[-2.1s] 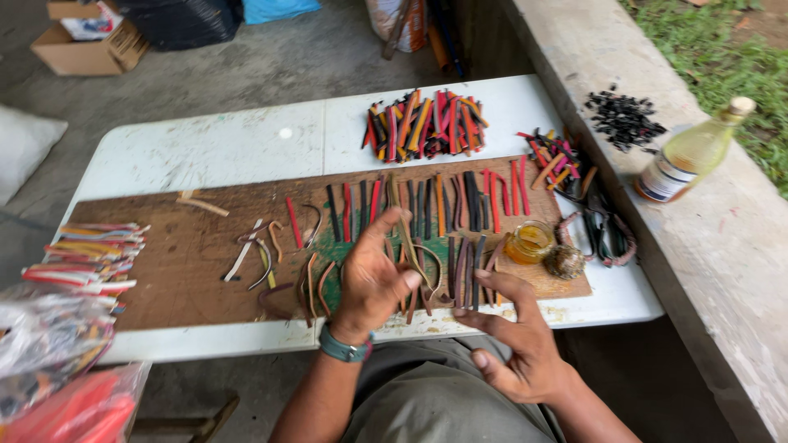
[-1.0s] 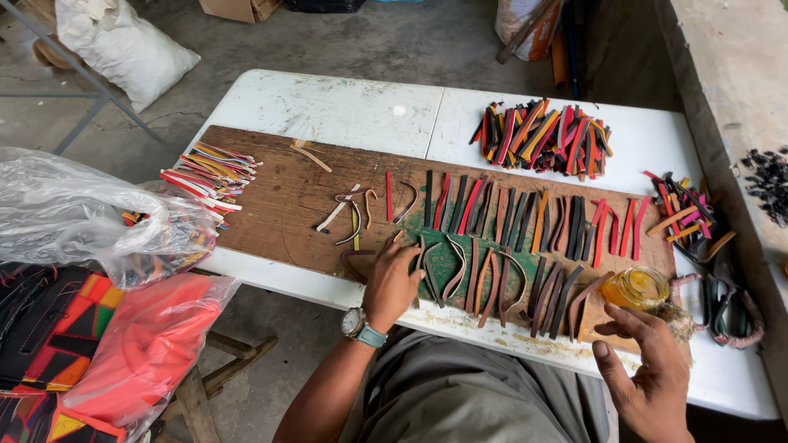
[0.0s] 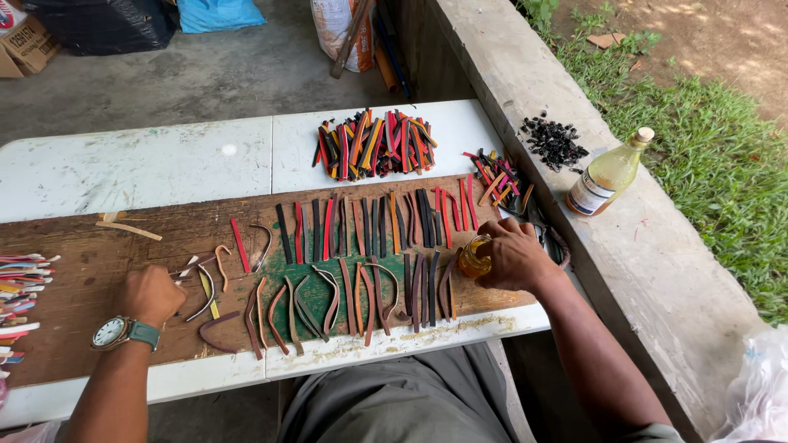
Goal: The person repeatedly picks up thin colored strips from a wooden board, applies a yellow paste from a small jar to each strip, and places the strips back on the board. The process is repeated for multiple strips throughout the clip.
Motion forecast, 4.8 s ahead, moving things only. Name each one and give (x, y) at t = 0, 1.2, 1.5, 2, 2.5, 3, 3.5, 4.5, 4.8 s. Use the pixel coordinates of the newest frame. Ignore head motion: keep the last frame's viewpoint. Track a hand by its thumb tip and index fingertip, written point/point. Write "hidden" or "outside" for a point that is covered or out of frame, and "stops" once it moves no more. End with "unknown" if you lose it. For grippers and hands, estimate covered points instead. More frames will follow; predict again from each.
white and tan thin strip: (183, 273) (332, 285) (378, 297) (397, 314) (386, 302) (400, 316) (416, 328) (410, 318) (413, 319)
left hand: (175, 291)/(168, 290) (333, 272)/(330, 248) (370, 296)/(372, 261) (384, 312)/(389, 272) (372, 310)/(374, 272) (379, 325)/(386, 274) (390, 333)/(405, 278) (387, 322)/(402, 269) (389, 321)/(402, 266)
right hand: (482, 285)/(479, 260) (485, 310)/(478, 270) (440, 334)/(423, 275) (424, 327)/(415, 263) (482, 279)/(483, 256) (490, 277)/(492, 261) (444, 329)/(431, 270) (437, 344)/(430, 282) (426, 327)/(413, 292)

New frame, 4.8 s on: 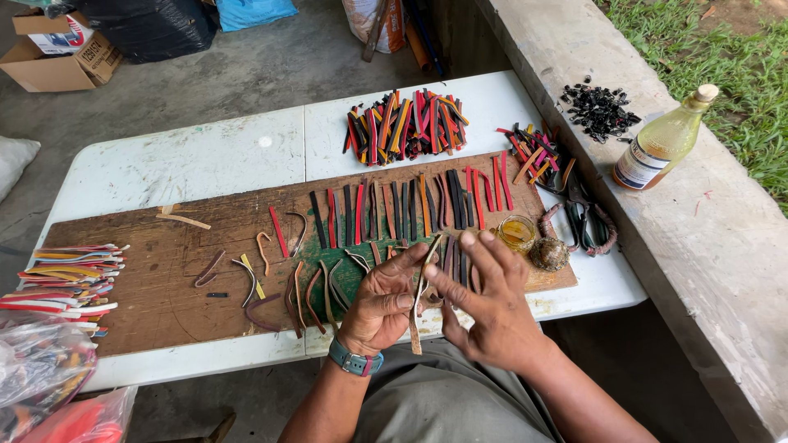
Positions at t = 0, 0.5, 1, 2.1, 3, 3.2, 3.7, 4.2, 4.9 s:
white and tan thin strip: (420, 293) (417, 287) (421, 282) (421, 276) (425, 258) (427, 260) (428, 266) (427, 278) (273, 305)
left hand: (410, 300)/(423, 246) (408, 296)/(418, 249) (410, 290)/(417, 249) (413, 309)/(421, 241) (421, 301)/(420, 224) (424, 302)/(423, 225) (420, 310)/(428, 231) (416, 320)/(426, 240) (282, 330)/(264, 274)
right hand: (450, 307)/(432, 271) (457, 332)/(446, 267) (452, 346)/(429, 298) (450, 351)/(427, 300) (500, 281)/(503, 244) (472, 359)/(441, 302) (460, 347)/(432, 303) (451, 312)/(437, 266) (528, 282)/(539, 237)

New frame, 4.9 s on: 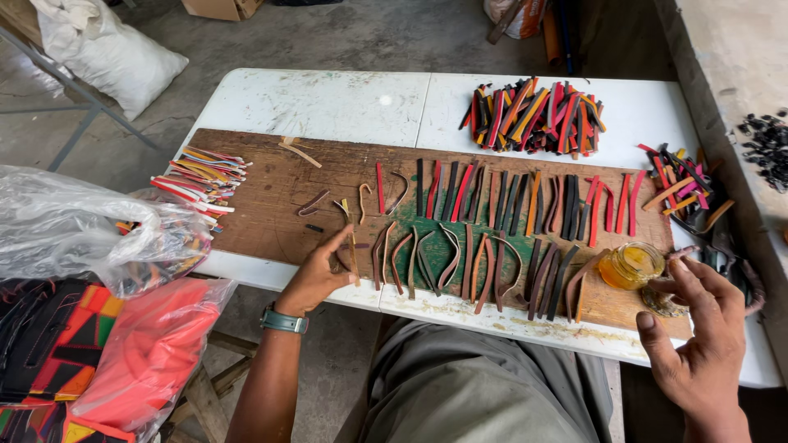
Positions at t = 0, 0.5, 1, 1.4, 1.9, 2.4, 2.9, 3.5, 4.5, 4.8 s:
white and tan thin strip: (353, 252) (320, 240) (289, 199) (352, 249) (326, 235) (331, 236) (341, 241) (354, 248) stops
orange-tan thin strip: (362, 202) (362, 202) (362, 202) (362, 202) (362, 202) (362, 202) (362, 202) (371, 191) (410, 114) (432, 107)
maroon bent strip: (334, 251) (334, 251) (293, 238) (305, 228) stops
left hand: (358, 278)/(353, 222) (331, 266)/(328, 210) (309, 219)/(289, 179) (356, 274)/(365, 223) (312, 241)/(300, 200) (338, 244)/(328, 224) (362, 241)/(360, 230) (379, 195)/(365, 190) (394, 118)/(398, 117) (418, 112)/(418, 112)
right hand: (644, 308)/(676, 262) (593, 306)/(623, 252) (593, 310)/(630, 258) (594, 308)/(628, 259) (587, 308)/(616, 258) (592, 306)/(616, 261) (468, 283)/(464, 237) (368, 307)/(333, 259) (327, 308)/(306, 235) (358, 318)/(342, 239)

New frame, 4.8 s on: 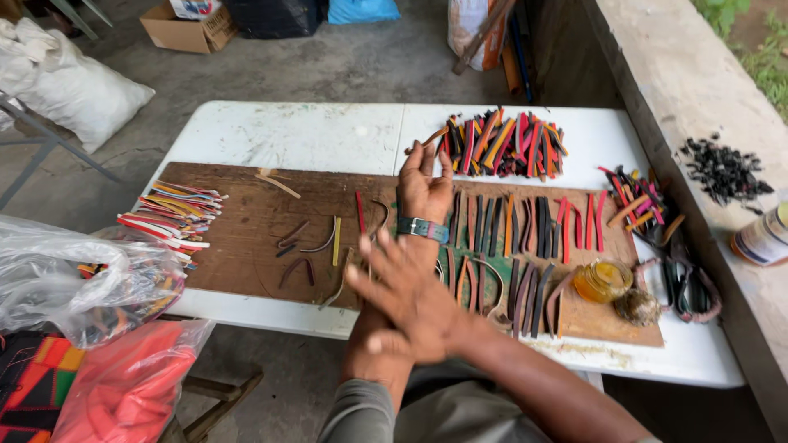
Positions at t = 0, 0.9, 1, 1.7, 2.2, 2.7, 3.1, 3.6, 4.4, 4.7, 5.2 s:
orange-tan thin strip: (430, 139) (513, 180) (527, 188) (554, 256) (556, 270) (517, 284) (543, 278) (568, 309) (572, 318) (573, 315) (571, 311)
left hand: (414, 142)/(414, 142) (491, 175)/(489, 173) (492, 187)/(491, 185) (526, 240)/(516, 224) (517, 253)/(514, 236) (509, 255)/(511, 244) (512, 259)/(519, 244) (529, 290)/(539, 262) (526, 296)/(537, 261) (523, 290)/(532, 265) (517, 296)/(531, 258)
right hand: (362, 349)/(345, 268) (635, 301)/(659, 262) (642, 303)/(665, 264) (607, 298)/(619, 261) (607, 316)/(614, 287) (632, 316)/(635, 272) (633, 327)/(632, 290) (615, 350)/(607, 287) (568, 346)/(559, 290) (575, 351)/(570, 297) (563, 352)/(553, 301)

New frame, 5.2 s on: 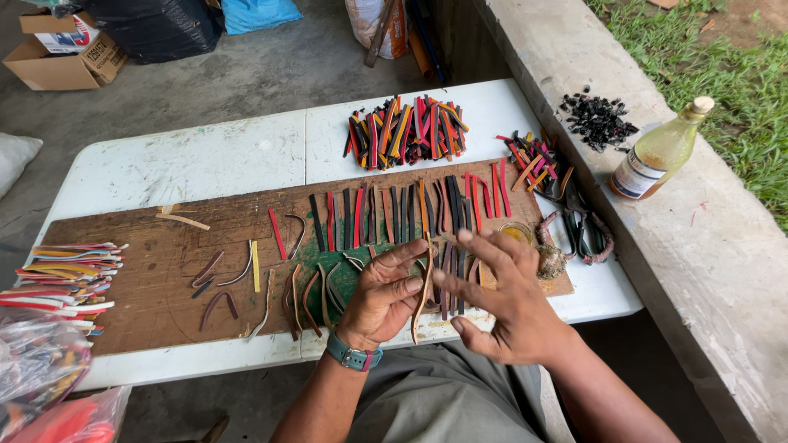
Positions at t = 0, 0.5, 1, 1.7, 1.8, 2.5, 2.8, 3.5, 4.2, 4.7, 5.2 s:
orange-tan thin strip: (425, 288) (428, 277) (434, 280) (430, 277) (428, 278) (413, 256) (409, 249) (405, 256) (420, 269) (243, 296) (261, 297)
left hand: (418, 282)/(424, 243) (418, 297)/(422, 238) (423, 296)/(431, 234) (422, 294)/(428, 232) (419, 294)/(425, 233) (418, 283)/(406, 230) (415, 279)/(400, 223) (407, 278)/(396, 219) (410, 296)/(410, 232) (250, 312)/(242, 269) (264, 316)/(267, 281)
right hand: (462, 324)/(443, 279) (524, 266)/(521, 248) (471, 332)/(446, 266) (460, 328)/(436, 283) (462, 329)/(444, 290) (453, 321)/(438, 263) (474, 324)/(423, 269) (448, 338)/(437, 300) (454, 324)/(440, 275) (525, 280)/(541, 231) (507, 291)/(520, 244)

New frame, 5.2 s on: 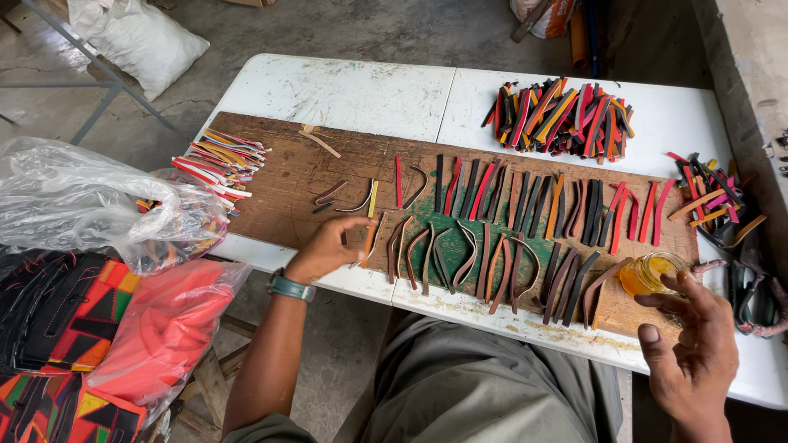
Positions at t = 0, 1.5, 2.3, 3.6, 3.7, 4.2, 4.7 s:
orange-tan thin strip: (368, 239) (382, 255) stops
yellow thin strip: (372, 202) (372, 202) (372, 198) (717, 180) stops
dark curved strip with white edge: (362, 203) (362, 203) (362, 203) (362, 203) (362, 203) (365, 188) (398, 186)
left hand: (362, 256)/(372, 224) (366, 251)/(353, 237) (366, 205)/(358, 186) (342, 174)/(338, 168) (307, 175)/(303, 168) (365, 201)/(354, 185) (401, 189)/(397, 181)
right hand: (644, 322)/(682, 276) (626, 322)/(653, 284) (634, 325)/(656, 296) (738, 238)/outside (741, 241)/(778, 222) (683, 260)/(733, 229) (690, 283)/(731, 248)

